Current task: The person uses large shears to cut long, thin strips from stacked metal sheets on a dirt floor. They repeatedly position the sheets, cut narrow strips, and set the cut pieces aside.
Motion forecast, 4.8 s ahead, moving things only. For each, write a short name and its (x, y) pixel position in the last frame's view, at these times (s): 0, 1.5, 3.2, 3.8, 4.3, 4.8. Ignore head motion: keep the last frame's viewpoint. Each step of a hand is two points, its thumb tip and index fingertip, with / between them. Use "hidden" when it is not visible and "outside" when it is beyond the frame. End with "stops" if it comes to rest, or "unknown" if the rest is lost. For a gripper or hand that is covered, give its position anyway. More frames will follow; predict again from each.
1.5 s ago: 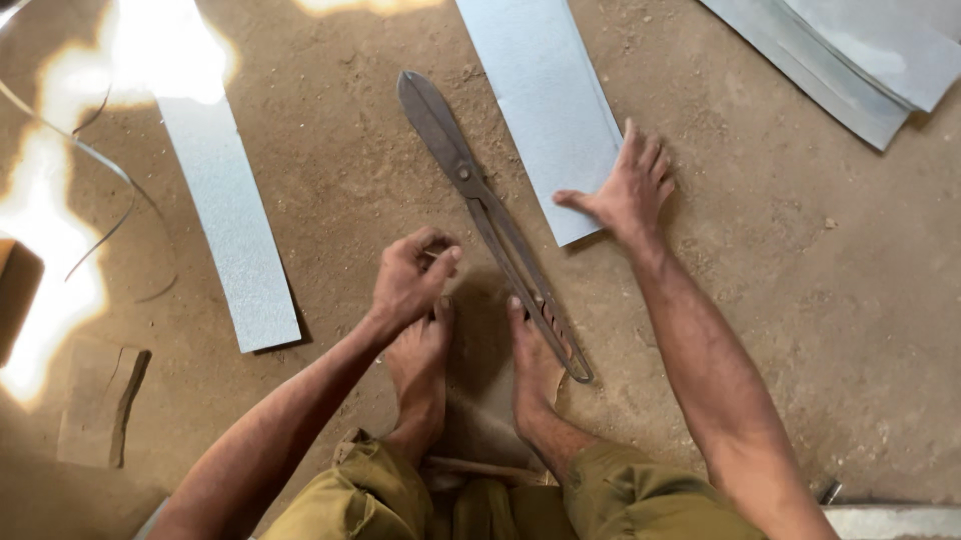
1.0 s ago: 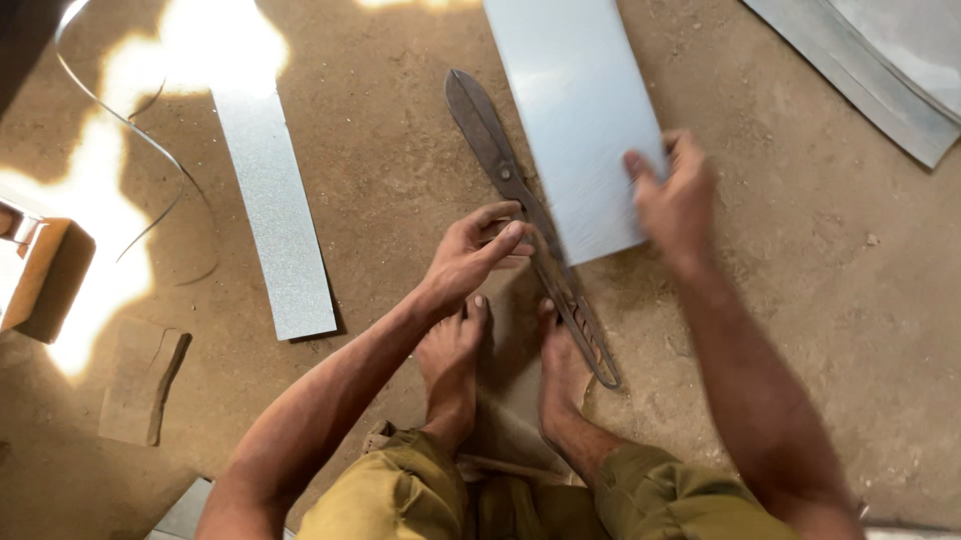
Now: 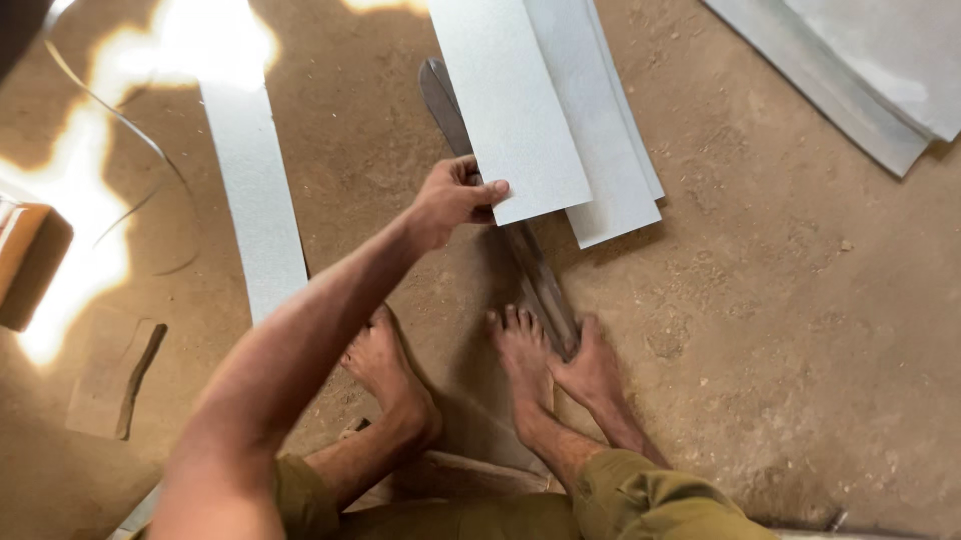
large metal shears: (518, 240) (556, 306) (558, 314) (560, 325) (560, 304) (558, 280)
metal sheet (trimmed to a taper): (508, 98) (556, 197) (536, 172) (532, 164) (543, 180) (547, 173)
left hand: (509, 183)/(507, 175) (512, 219)/(508, 197) (524, 250)/(520, 248) (531, 268)/(523, 272) (522, 233)/(522, 232) (529, 243)/(524, 247)
right hand: (547, 348)/(573, 325) (470, 347)/(490, 334) (582, 410)/(566, 414) (593, 452)/(595, 456) (483, 350)/(484, 340) (541, 398)/(549, 373)

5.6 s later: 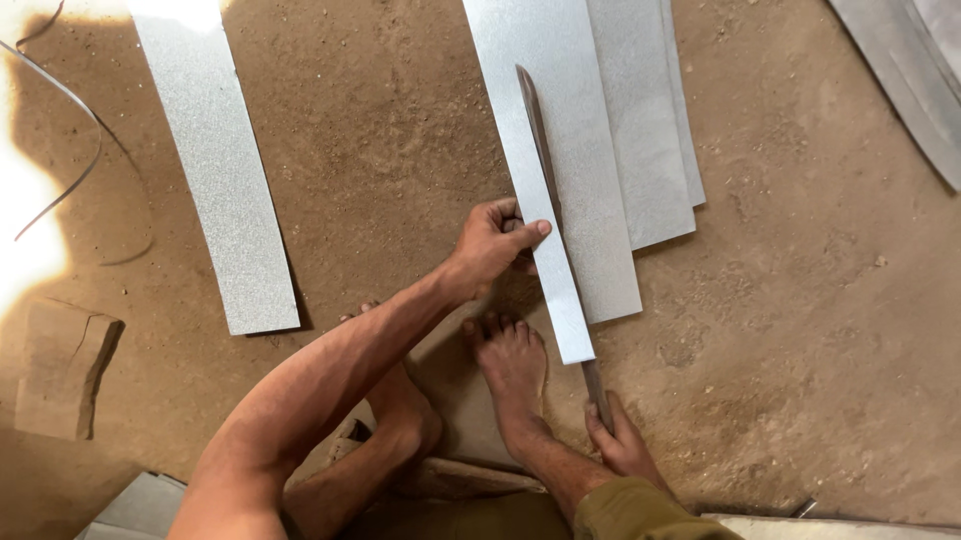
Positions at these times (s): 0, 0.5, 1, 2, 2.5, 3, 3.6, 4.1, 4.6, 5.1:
large metal shears: (563, 240) (554, 212) (536, 129) (481, 78) (480, 62) (480, 77) (474, 53) (462, 19) outside outside
metal sheet (trimmed to a taper): (568, 135) (575, 133) (564, 108) (510, 81) (507, 76) (511, 83) (508, 77) (504, 55) (497, 40) (493, 34)
left hand: (548, 232)/(544, 237) (549, 259)/(545, 264) (555, 276)/(554, 277) (502, 162)/(497, 155) (514, 185)/(511, 178) (507, 187)/(506, 179) (528, 229)/(526, 214) (525, 217)/(525, 204) (530, 211)/(528, 205) (527, 201)/(525, 192)
right hand: (589, 407)/(591, 408) (584, 388)/(586, 391) (582, 368)/(578, 346) (546, 324)/(550, 311) (546, 304)/(553, 273) (542, 312)/(549, 310) (534, 286)/(522, 271) (533, 243)/(536, 223) (521, 233)/(530, 234) (528, 156)/(521, 169)

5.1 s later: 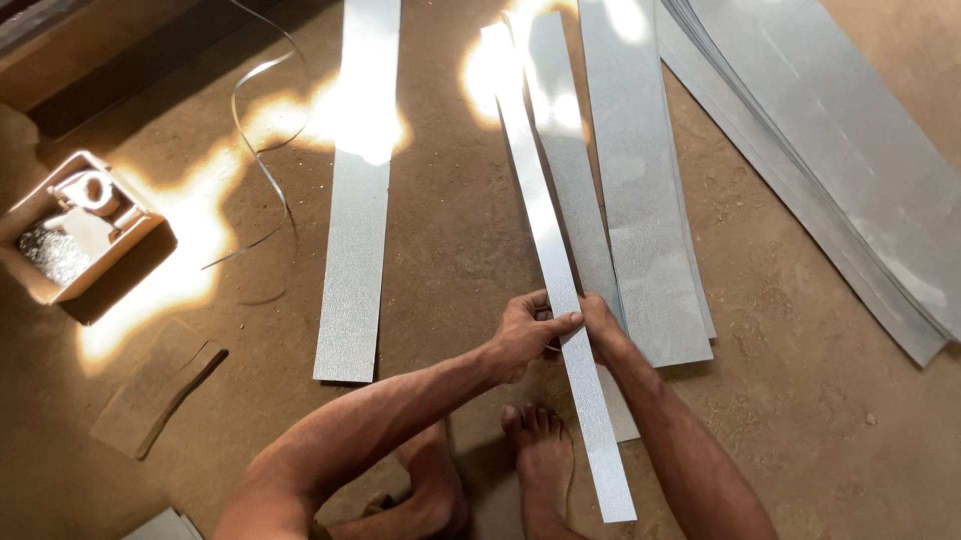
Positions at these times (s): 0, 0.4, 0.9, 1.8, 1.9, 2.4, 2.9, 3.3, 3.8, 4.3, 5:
large metal shears: (547, 165) (529, 170) (527, 265) (527, 276) stops
metal sheet (trimmed to a taper): (577, 202) (577, 225) (577, 225) (580, 225) (579, 214) (548, 234) (826, 272) outside outside outside outside
tapered metal strip: (360, 187) (360, 187) (360, 187) (376, 162) (385, 172) (508, 228) (678, 212) (839, 496) outside outside outside
narrow metal strip: (557, 270) (496, 218) (297, 194) (274, 144) stops
wide metal sheet: (638, 172) (638, 172) (638, 172) (638, 172) (638, 172) (638, 172) (638, 172) (638, 172) (638, 172) (730, 181) (743, 185)
stack of metal sheets: (677, 180) (677, 180) (677, 180) (677, 180) (677, 180) (677, 180) (677, 180) (677, 180) (677, 180) (744, 214) (765, 198)
left hand: (577, 316)/(573, 311) (509, 258)/(508, 251) (294, 248)/(291, 247) (393, 308)/(326, 255) (406, 295)/(359, 250) (502, 350)/(483, 303) (614, 430)/(593, 350) (717, 493)/(740, 434) (644, 304)/(626, 256) (615, 305)/(583, 273) (613, 291)/(614, 294)
right hand: (573, 288)/(565, 298) (541, 291)/(559, 308) (538, 413)/(563, 404) (586, 404)/(613, 386) (590, 389)/(595, 377) (524, 351)/(514, 346) (641, 450)/(663, 433) (741, 527)/(729, 530) outside (747, 485)/(774, 484) (649, 269)/(675, 278)

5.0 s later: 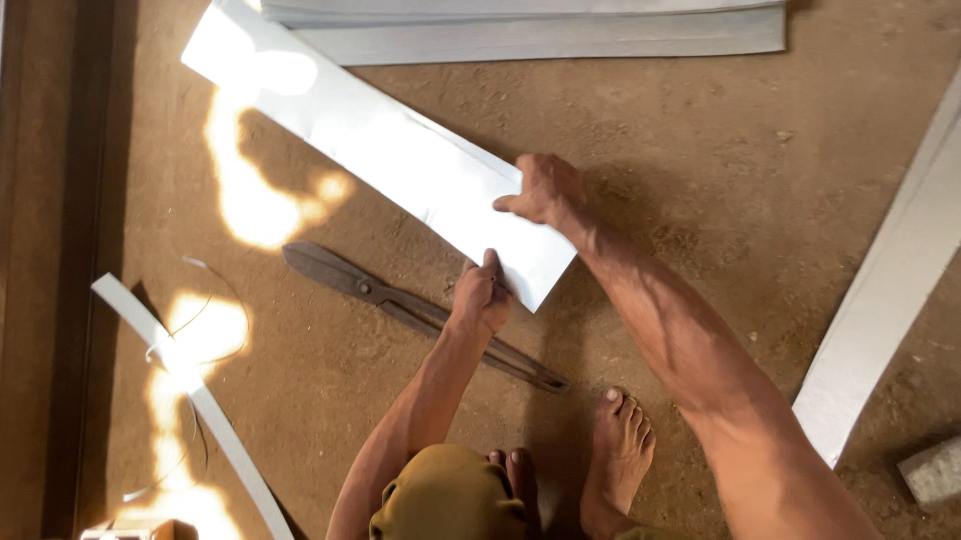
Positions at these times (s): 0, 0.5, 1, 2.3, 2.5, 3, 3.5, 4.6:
large metal shears: (416, 312) (416, 312) (416, 312) (416, 312) (420, 308) (429, 303) (556, 337) (573, 373)
wide metal sheet: (383, 158) (510, 160) (645, 195) (658, 303) (658, 303) (658, 303) (650, 300) (598, 297)
stack of metal sheets: (413, 143) (548, 154) (672, 210) (683, 293) stops
left hand: (491, 251)/(497, 248) (571, 313)/(571, 305) (625, 315)/(624, 313) (580, 364)/(566, 368) (539, 472)/(533, 469) outside (644, 355)/(626, 358) (570, 362)/(560, 321)
right hand: (494, 210)/(524, 191) (608, 280)/(628, 274) (728, 368)/(743, 360) (652, 511)/(661, 504) (555, 371)/(576, 338) (527, 375)/(548, 331) (578, 462)/(608, 444) (591, 452)/(616, 436)

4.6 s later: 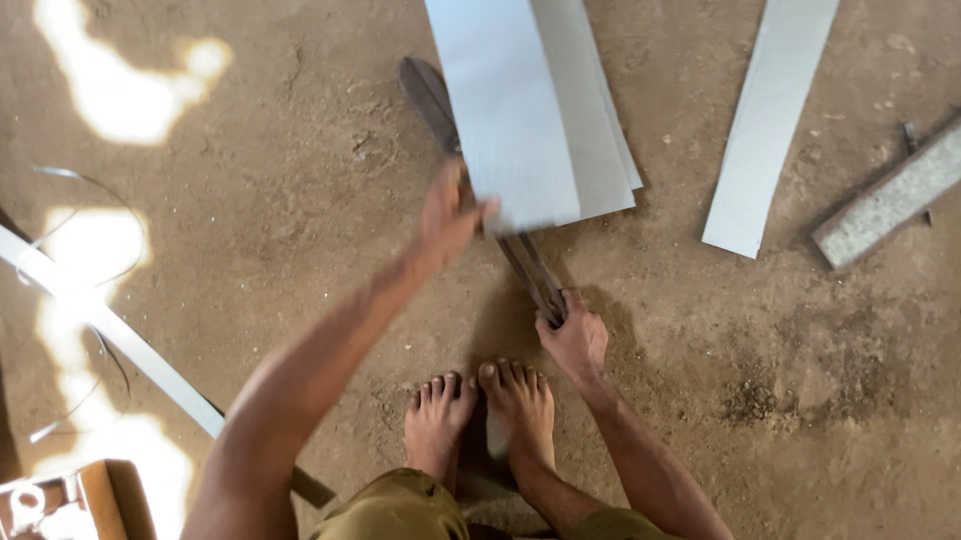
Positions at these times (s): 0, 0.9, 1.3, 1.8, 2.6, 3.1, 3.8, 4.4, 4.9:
large metal shears: (508, 233) (514, 217) (515, 201) (511, 193) (508, 179) (509, 175) (512, 189) (511, 194) (510, 197)
wide metal sheet: (503, 105) (460, 34) (487, 73) (458, 102) (479, 60) (482, 58) (470, 37) (469, 40) (477, 59)
left hand: (494, 199)/(478, 164) (444, 49)/(416, 14) (455, 80)/(444, 53) (460, 106)/(454, 87) (454, 86)/(434, 62) (456, 85)/(438, 62) (453, 89)/(433, 67) (453, 90)/(436, 69) (469, 138)/(462, 122)
right hand: (541, 315)/(563, 296) (557, 354)/(551, 354) (556, 332)/(552, 323) (559, 334)/(552, 324) (567, 342)/(570, 341) (572, 338)/(565, 335) (567, 340)/(571, 357) (562, 344)/(568, 355) (560, 347)/(571, 342)

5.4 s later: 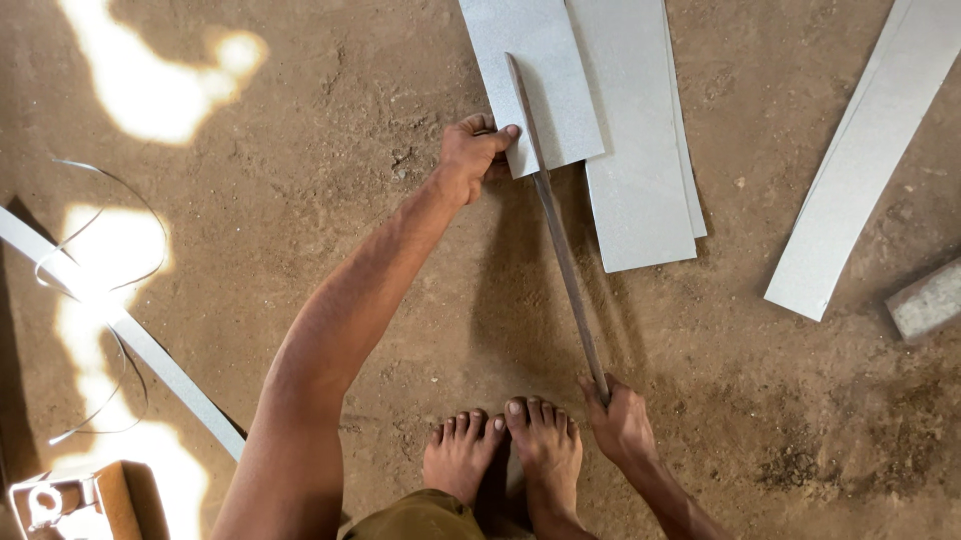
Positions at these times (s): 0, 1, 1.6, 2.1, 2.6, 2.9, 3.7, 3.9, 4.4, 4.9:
large metal shears: (554, 225) (561, 233) (571, 267) (565, 265) (562, 259) (559, 257) (568, 261) (570, 260) (562, 198) (563, 239)
wide metal sheet: (538, 75) (552, 100) (575, 179) (573, 193) (580, 207) (582, 205) (588, 209) (588, 209) (594, 222) (588, 207)
left hand: (515, 131)/(512, 125) (525, 152)/(519, 152) (526, 159)/(525, 162) (526, 165)/(521, 170) (524, 185)/(519, 187) (524, 171)/(521, 172) (539, 216)/(529, 223) (542, 214)/(533, 222) (556, 238)/(541, 249) (540, 203)/(534, 205)
right hand: (588, 381)/(593, 391) (589, 385)/(602, 387) (585, 402)/(592, 392) (583, 403)/(602, 405) (583, 413)/(596, 396) (582, 414)/(592, 424) (590, 404)/(596, 407) (595, 404)/(607, 395) (608, 416)/(606, 420) (603, 418)/(612, 413)

